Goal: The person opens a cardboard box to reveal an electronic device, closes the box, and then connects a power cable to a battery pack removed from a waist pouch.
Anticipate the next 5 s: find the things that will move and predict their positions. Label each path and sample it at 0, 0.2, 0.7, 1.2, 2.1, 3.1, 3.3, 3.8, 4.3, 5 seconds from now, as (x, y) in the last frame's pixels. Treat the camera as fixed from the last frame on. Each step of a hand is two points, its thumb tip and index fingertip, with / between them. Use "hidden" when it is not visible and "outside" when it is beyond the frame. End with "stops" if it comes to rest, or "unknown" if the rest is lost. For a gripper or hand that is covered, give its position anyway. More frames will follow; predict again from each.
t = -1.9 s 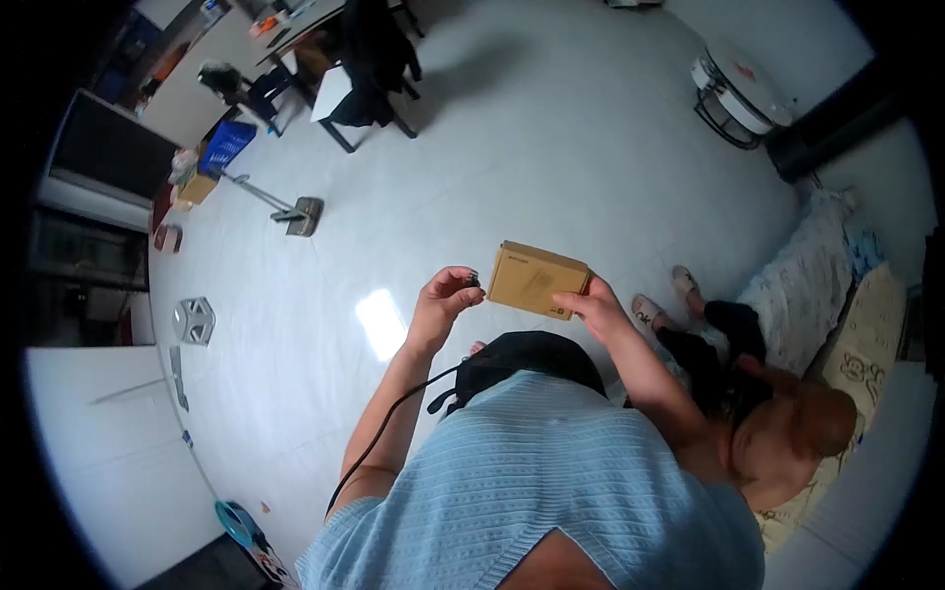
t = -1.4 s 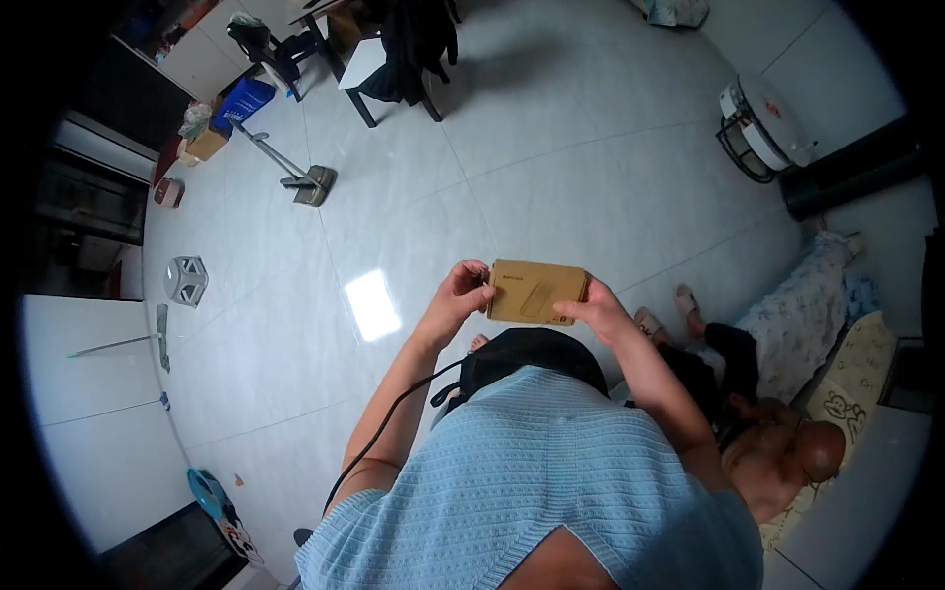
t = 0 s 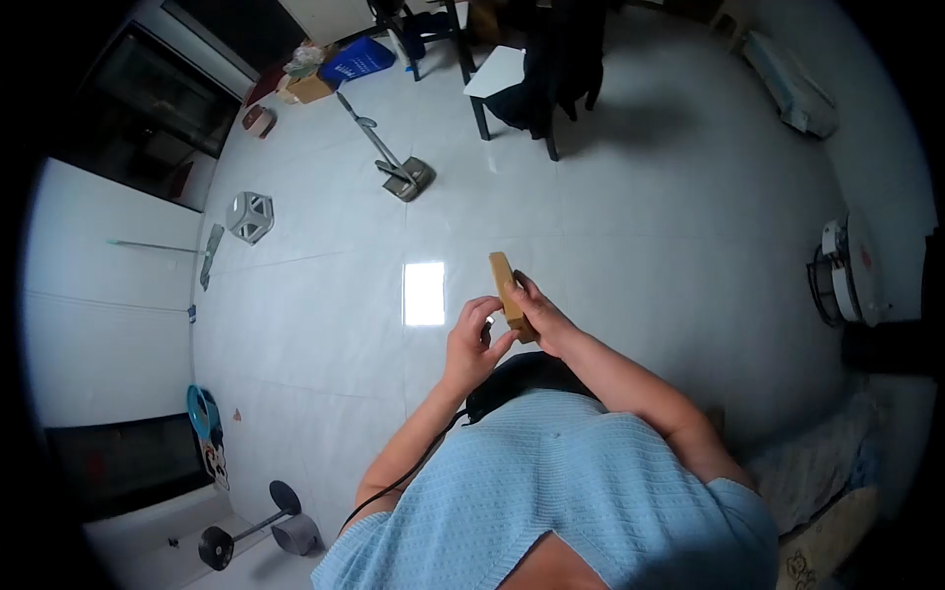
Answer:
small brown cardboard box: (511, 296) (510, 262) (481, 246) (400, 249) (359, 266) (359, 255) stops
small bundled black cable: (486, 330) hidden hidden hidden hidden (299, 288) (340, 261) (347, 261) stops
left hand: (513, 332)/(500, 305) (509, 283)/(494, 263) (481, 254)/(466, 242) (389, 270)/(389, 245) (338, 287)/(353, 278) (292, 281)/(287, 260) (346, 266)/(342, 240) (351, 266)/(324, 238) (325, 270)/(317, 272) (340, 288)/(329, 278)
right hand: (509, 285)/(511, 271) (506, 262)/(505, 243) (474, 250)/(465, 237) (401, 227)/(392, 226) (370, 229)/(365, 226) (404, 246)/(376, 240) (405, 243)/(376, 239) (401, 240)/(372, 238) (392, 244)/(368, 241) (391, 250)/(371, 241)

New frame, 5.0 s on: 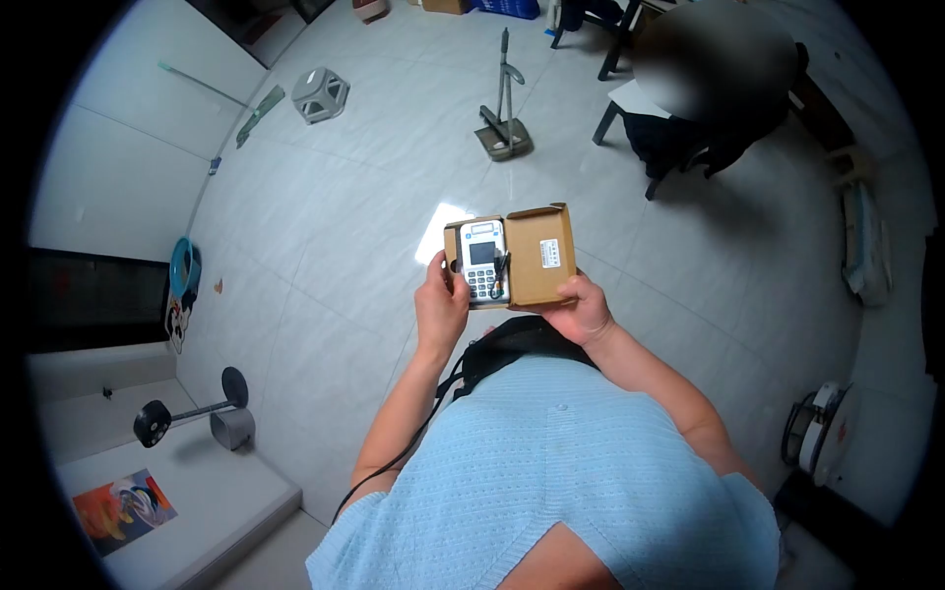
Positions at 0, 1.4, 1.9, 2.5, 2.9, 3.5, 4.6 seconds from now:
small brown cardboard box: (509, 258) (544, 275) (540, 272) (533, 274) (525, 274) (463, 261) (379, 182)
small bundled black cable: (499, 271) (479, 275) (480, 285) (472, 288) (465, 288) hidden hidden
left hand: (459, 275)/(447, 255) (485, 278)/(474, 282) (480, 274)/(492, 263) (471, 275)/(481, 264) (458, 269)/(471, 261) (427, 269)/(442, 259) (372, 185)/(378, 182)
right hand: (565, 287)/(532, 253) (596, 312)/(564, 269) (597, 311)/(566, 268) (598, 316)/(564, 270) (590, 313)/(557, 268) (486, 280)/(483, 238) (389, 210)/(387, 162)

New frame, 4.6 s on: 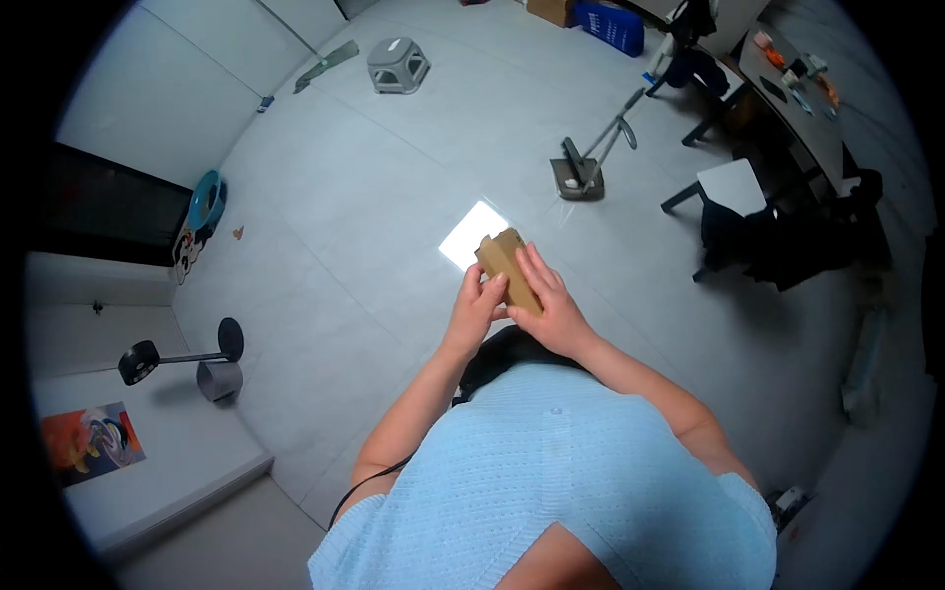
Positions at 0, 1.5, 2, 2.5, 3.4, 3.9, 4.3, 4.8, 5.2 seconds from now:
small brown cardboard box: (508, 270) (473, 47) (466, 60) (458, 55) (450, 58) (453, 63) (462, 65) (456, 58) (466, 58)
left hand: (501, 275)/(499, 261) (444, 34)/(475, 47) (442, 42)/(469, 58) (435, 39)/(463, 48) (438, 47)/(458, 53) (438, 55)/(459, 62) (441, 50)/(460, 58) (438, 45)/(459, 60) (446, 47)/(458, 56)
right hand: (513, 312)/(524, 251) (507, 34)/(495, 35) (497, 53)/(490, 52) (486, 64)/(482, 58) (467, 57)/(465, 52) (465, 57)/(470, 48) (486, 61)/(485, 71) (461, 62)/(470, 52) (473, 72)/(485, 62)

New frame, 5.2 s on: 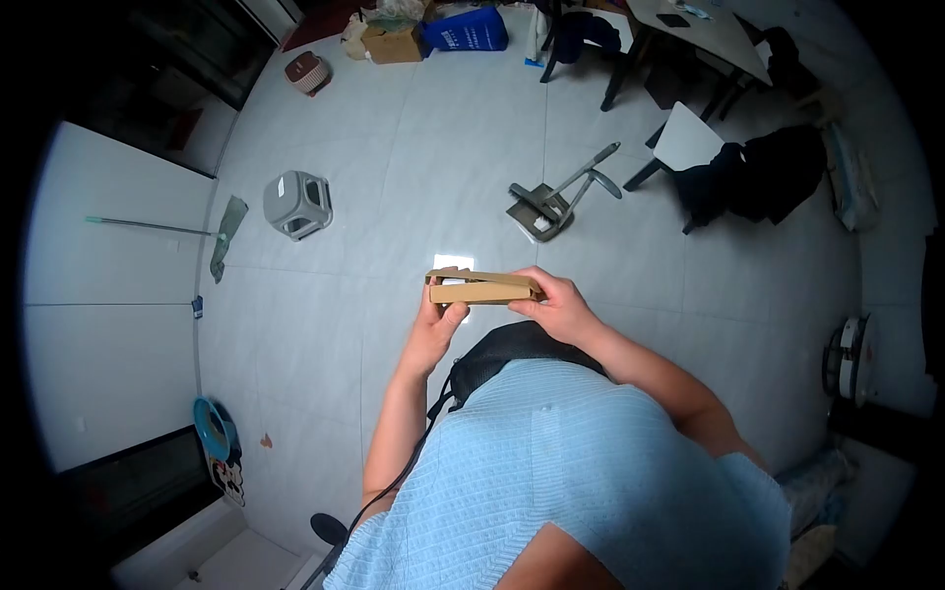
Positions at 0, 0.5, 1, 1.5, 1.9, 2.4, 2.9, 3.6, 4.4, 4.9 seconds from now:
small brown cardboard box: (483, 288) (500, 284) (503, 290) (513, 324) (523, 355) (533, 360) (525, 358) (490, 325) (483, 348) (468, 342)
left hand: (456, 295)/(457, 274) (480, 308)/(466, 280) (485, 304)/(475, 281) (498, 310)/(487, 286) (494, 328)/(488, 301) (510, 335)/(504, 312) (502, 332)/(494, 310) (433, 296)/(435, 285) (463, 307)/(457, 298) (452, 302)/(451, 300)
right hand: (510, 307)/(509, 279) (540, 271)/(518, 263) (546, 261)/(523, 267) (504, 279)/(487, 256) (512, 296)/(501, 297) (518, 316)/(505, 299) (528, 329)/(510, 292) (536, 333)/(526, 276) (524, 347)/(515, 323) (505, 306)/(508, 309)

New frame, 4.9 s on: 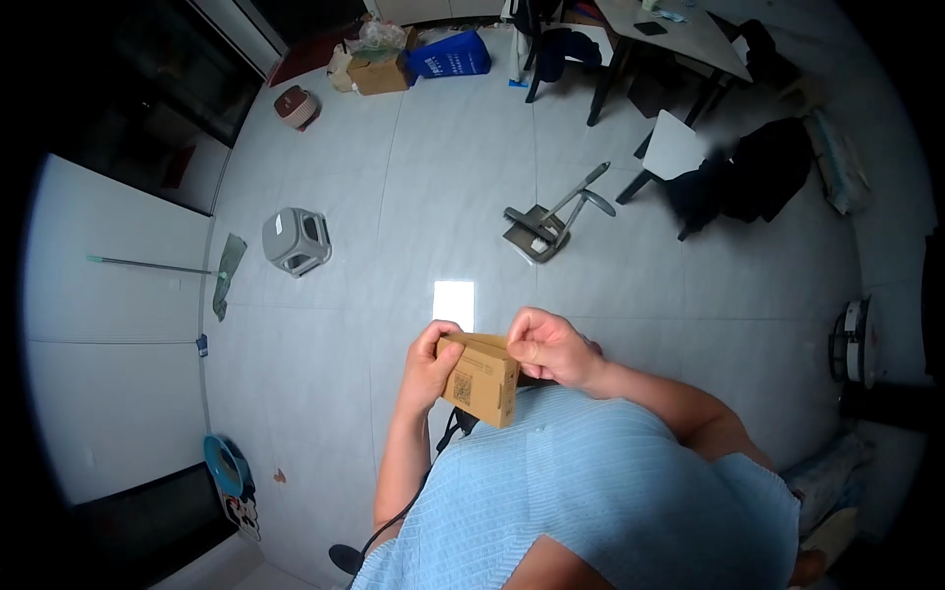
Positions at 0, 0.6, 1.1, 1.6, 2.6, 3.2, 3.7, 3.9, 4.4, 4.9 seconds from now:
small brown cardboard box: (480, 379) (421, 256) (391, 89) (410, 42) outside outside outside stops
left hand: (461, 341)/(460, 338) (398, 250)/(395, 251) (369, 101)/(358, 108) (398, 45)/(394, 45) outside outside outside outside outside (467, 1)/(467, 4)
right hand: (513, 344)/(516, 346) (439, 239)/(436, 217) (410, 72)/(401, 65) (424, 27)/(424, 30) outside outside outside outside outside/(498, 1) (475, 29)/(479, 33)

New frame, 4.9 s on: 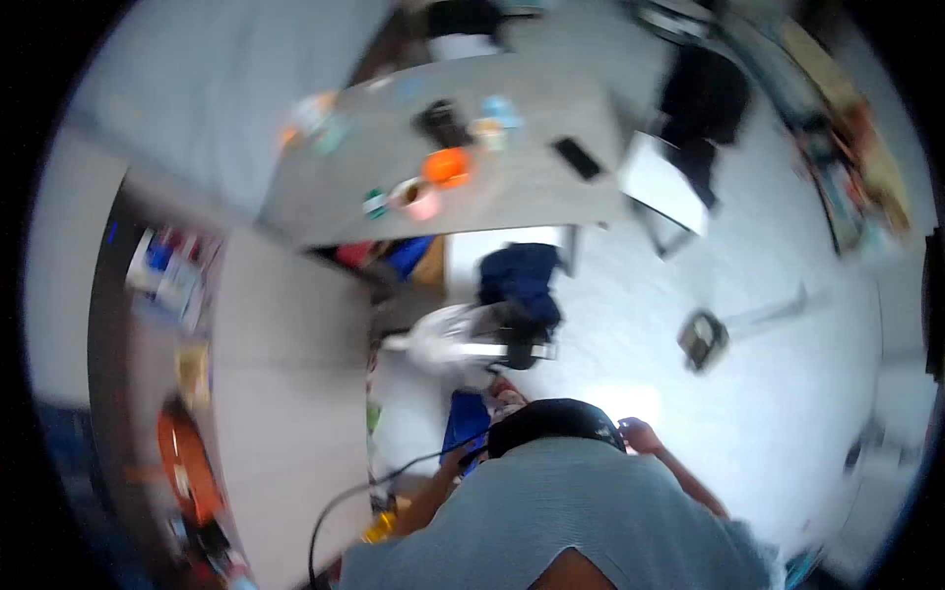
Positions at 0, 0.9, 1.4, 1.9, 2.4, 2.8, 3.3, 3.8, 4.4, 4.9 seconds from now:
left hand: (465, 444)/(462, 442) (699, 369)/(690, 375) (786, 376)/(778, 384) (817, 381)/(812, 392) (850, 331)/(847, 341) (859, 303)/(857, 313) (875, 279)/(874, 285) (878, 264)/(875, 261) (888, 252)/(883, 245) (888, 250)/(885, 244)
right hand: (620, 430)/(617, 424) (704, 484)/(699, 483) (744, 486)/(739, 484) (807, 482)/(803, 481) (840, 420)/(836, 420) (853, 395)/(850, 394) (893, 314)/(887, 313) (902, 275)/(897, 271) (884, 244)/(881, 248) (887, 243)/(883, 243)

